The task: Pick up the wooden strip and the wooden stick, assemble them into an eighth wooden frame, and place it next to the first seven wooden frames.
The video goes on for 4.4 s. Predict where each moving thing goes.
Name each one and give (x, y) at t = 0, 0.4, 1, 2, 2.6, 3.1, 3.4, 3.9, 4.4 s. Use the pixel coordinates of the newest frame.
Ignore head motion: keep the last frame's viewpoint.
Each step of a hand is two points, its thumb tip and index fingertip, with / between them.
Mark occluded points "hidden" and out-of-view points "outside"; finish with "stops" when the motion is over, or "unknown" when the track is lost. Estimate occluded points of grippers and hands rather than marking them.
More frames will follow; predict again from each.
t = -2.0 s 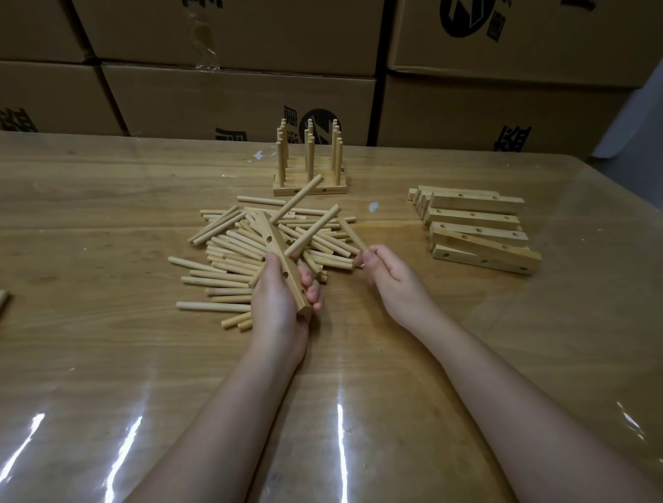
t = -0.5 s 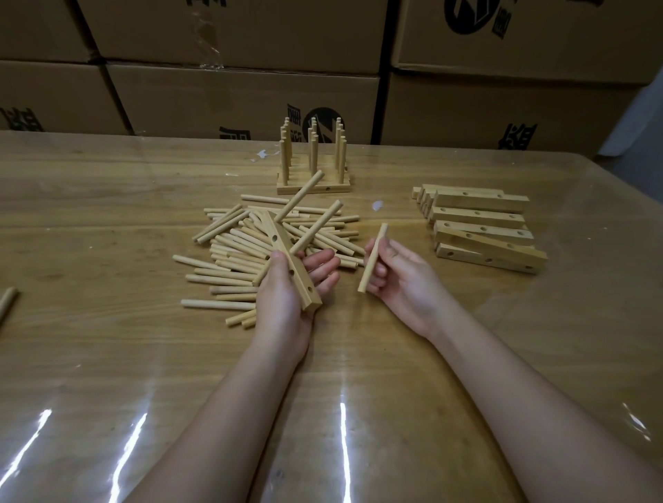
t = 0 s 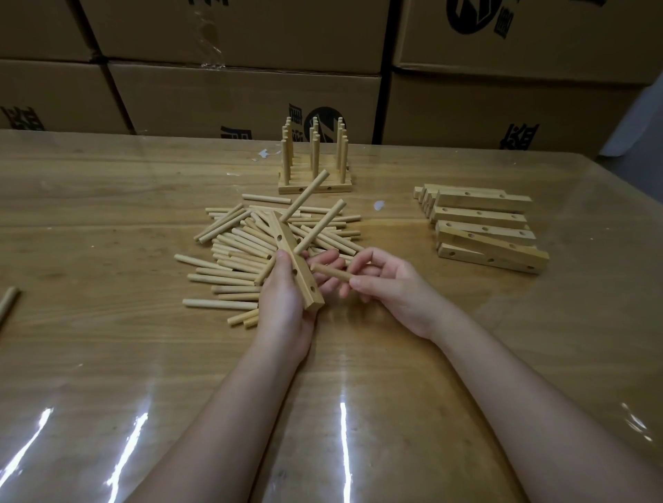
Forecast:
wooden strip with two pre-fitted pegs: (294, 261) (291, 260) (292, 255) (291, 246) (296, 247) (293, 255) (292, 256) (293, 247) (303, 246)
wooden stick: (340, 274) (330, 293) (331, 297) (326, 296) (328, 300) (329, 294) (322, 297) (319, 303) (324, 307)
left hand: (282, 247)/(314, 250) (279, 247)/(309, 248) (282, 245)/(311, 246) (287, 244)/(316, 265) (293, 245)/(315, 262) (285, 243)/(307, 246) (280, 236)/(312, 244) (293, 239)/(324, 257) (302, 239)/(327, 258)
right hand: (348, 280)/(346, 271) (335, 294)/(322, 285) (333, 299)/(324, 295) (326, 293)/(315, 291) (330, 298)/(323, 297) (330, 292)/(317, 289) (320, 293)/(317, 288) (320, 294)/(309, 290) (325, 299)/(319, 304)

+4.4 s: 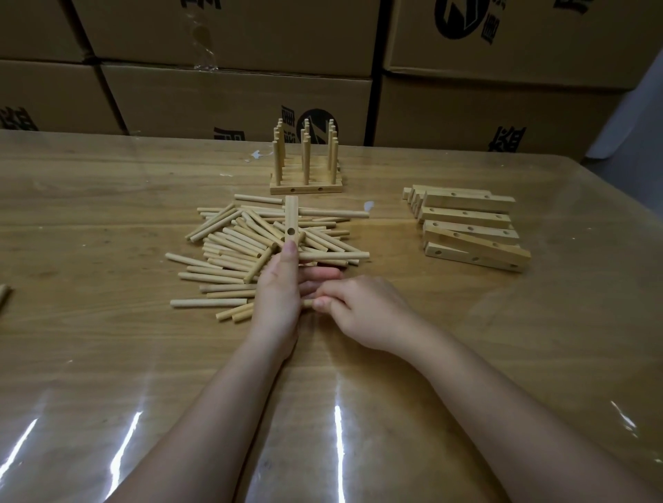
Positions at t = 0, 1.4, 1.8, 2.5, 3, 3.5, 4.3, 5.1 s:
wooden strip with two pre-fitted pegs: (291, 245) (330, 255) (331, 258) (282, 249) (288, 247) (296, 252) (327, 190) (307, 194)
wooden stick: (312, 304) (357, 327) (358, 330) (342, 267) (353, 253) (358, 230) (375, 165) (341, 171)
left hand: (290, 237)/(315, 256) (327, 253)/(333, 282) (334, 258)/(345, 268) (272, 236)/(303, 229) (288, 243)/(317, 237) (302, 249)/(325, 246) (342, 274)/(357, 264) (338, 279)/(359, 271)
right hand: (312, 296)/(307, 301) (395, 237)/(381, 236) (393, 239)/(380, 253) (383, 241)/(358, 266) (316, 291)/(322, 287) (338, 276)/(337, 263) (366, 200)/(371, 192) (344, 197)/(346, 193)

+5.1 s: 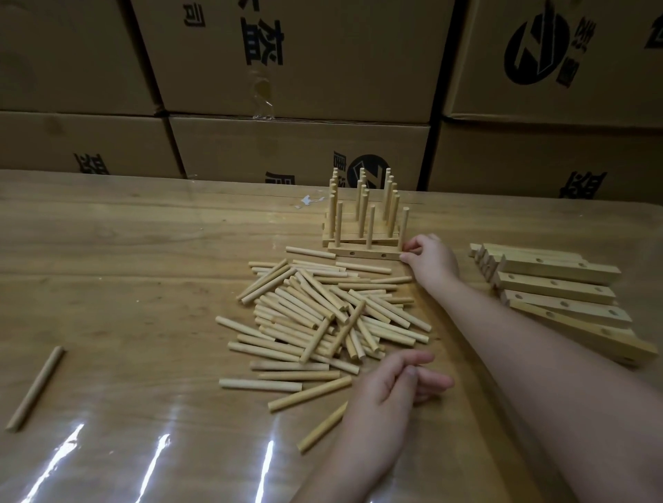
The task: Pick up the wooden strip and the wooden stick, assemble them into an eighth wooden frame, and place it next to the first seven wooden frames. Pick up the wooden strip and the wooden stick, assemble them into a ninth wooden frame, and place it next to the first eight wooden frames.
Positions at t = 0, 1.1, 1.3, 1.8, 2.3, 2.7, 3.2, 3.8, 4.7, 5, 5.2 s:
wooden strip with holes: (583, 332) (583, 332) (583, 332) (583, 332) (583, 332) (583, 332) (576, 331) (502, 288) (413, 349) (438, 379) (443, 377)
left hand: (408, 367)/(436, 362) (414, 369)/(439, 362) (416, 369)/(440, 363) (419, 369)/(439, 365) (417, 366)/(437, 364) (390, 347)/(407, 339) (394, 349)/(413, 343) (399, 346)/(418, 342) (393, 352)/(408, 331) (428, 365)/(438, 355) (444, 393)/(455, 371)
right hand: (402, 252)/(404, 248) (390, 242)/(395, 238) (390, 244)/(395, 238) (400, 237)/(401, 232) (442, 323)/(431, 322) (478, 328)/(465, 324) (503, 323)/(515, 289) (463, 345)/(447, 331) (459, 356)/(438, 344) (480, 357)/(454, 356) (467, 344)/(442, 312)

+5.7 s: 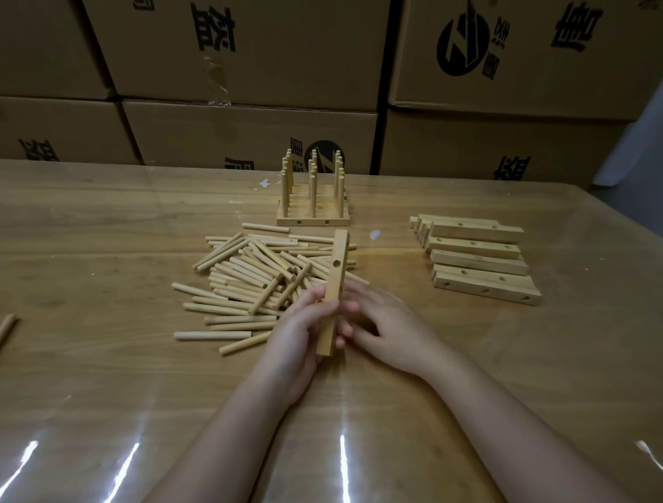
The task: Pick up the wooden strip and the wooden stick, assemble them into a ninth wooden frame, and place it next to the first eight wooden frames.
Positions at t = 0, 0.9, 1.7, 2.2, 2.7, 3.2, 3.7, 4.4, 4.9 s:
wooden strip with holes: (334, 292) (312, 292) (313, 294) (327, 296) (332, 295) (337, 292) (341, 292) (342, 293) (326, 290)
wooden stick: hidden (347, 274) (367, 261) (369, 263) (368, 265) (375, 264) (378, 265) (379, 270) (373, 255)
left hand: (341, 305)/(350, 288) (305, 278)/(327, 291) (307, 276)/(324, 284) (322, 280)/(338, 289) (332, 283)/(342, 261) (336, 286)/(341, 257) (343, 294)/(343, 259) (347, 294)/(348, 257) (323, 282)/(335, 277)
right hand: (343, 322)/(327, 282) (353, 308)/(342, 285) (390, 271)/(374, 284) (380, 273)/(373, 284) (378, 275)/(365, 260) (388, 271)/(379, 258) (389, 270)/(381, 258) (388, 271)/(387, 272) (421, 260)/(430, 227)

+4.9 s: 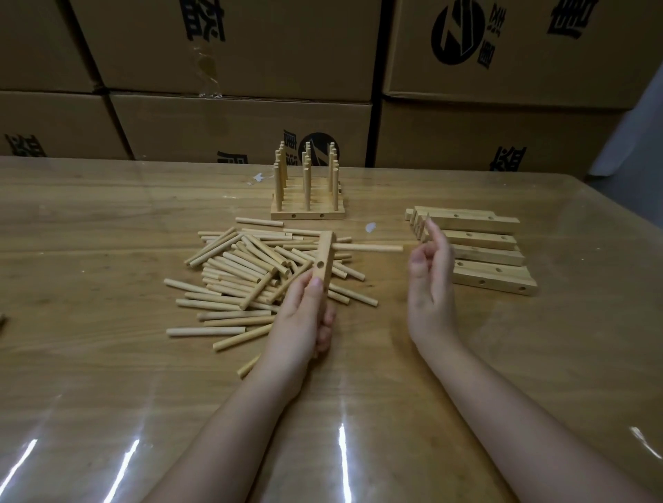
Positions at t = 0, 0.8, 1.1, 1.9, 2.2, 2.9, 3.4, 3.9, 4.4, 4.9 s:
wooden strip with holes: (320, 284) (298, 292) (302, 292) (303, 293) (305, 293) (309, 291) (309, 287) (313, 287) (308, 288) (306, 288)
wooden stick: (368, 248) (308, 223) (316, 225) (321, 226) (324, 229) (335, 231) (341, 232) (347, 235) (341, 233) (336, 234)
wooden stick: hidden (358, 261) (406, 249) (366, 253) (353, 260) (343, 283) (346, 281) (348, 281) (343, 278) (342, 278)
left hand: (318, 276)/(330, 271) (287, 271)/(319, 274) (290, 272)/(321, 277) (292, 273)/(320, 278) (293, 272)/(321, 278) (303, 274)/(322, 285) (309, 275)/(321, 280) (314, 277)/(326, 279) (304, 274)/(321, 280) (304, 274)/(317, 273)
right hand: (416, 252)/(426, 218) (373, 275)/(370, 254) (396, 262)/(413, 237) (385, 264)/(389, 259) (376, 268)/(380, 263) (357, 286)/(349, 276) (365, 276)/(353, 267) (364, 276)/(353, 269) (371, 269)/(369, 246) (373, 268)/(368, 274)

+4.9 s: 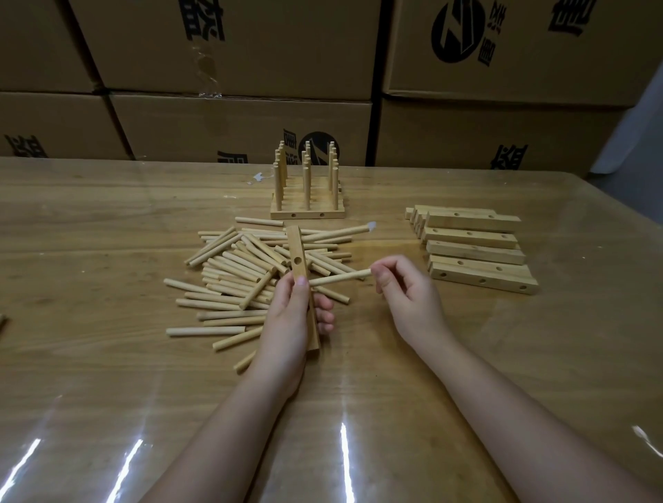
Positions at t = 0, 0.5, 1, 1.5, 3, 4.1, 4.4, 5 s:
wooden strip with holes: (306, 287) (317, 291) (317, 289) (320, 289) (289, 290) (278, 288) stops
wooden stick: (336, 233) (363, 248) (362, 253) (368, 248) (300, 220) (288, 221) (298, 224) (309, 230)
wooden stick: (342, 277) (360, 292) (360, 297) (363, 293) (305, 253) (302, 252) (310, 256) (319, 267)
wooden stick: hidden hidden hidden hidden (381, 267) (339, 288) (323, 317) (319, 323)
left hand: (303, 273)/(317, 273) (315, 278)/(330, 285) (317, 278)/(331, 291) (314, 279)/(330, 299) (285, 272)/(308, 273) (268, 268)/(293, 275) (272, 268)/(292, 279) (278, 268)/(293, 281)
right hand: (373, 267)/(368, 274) (402, 248)/(393, 242) (394, 253)/(387, 255) (409, 241)/(390, 251) (377, 271)/(382, 261) (348, 288)/(334, 285) (325, 312)/(316, 321) (320, 323)/(309, 325)

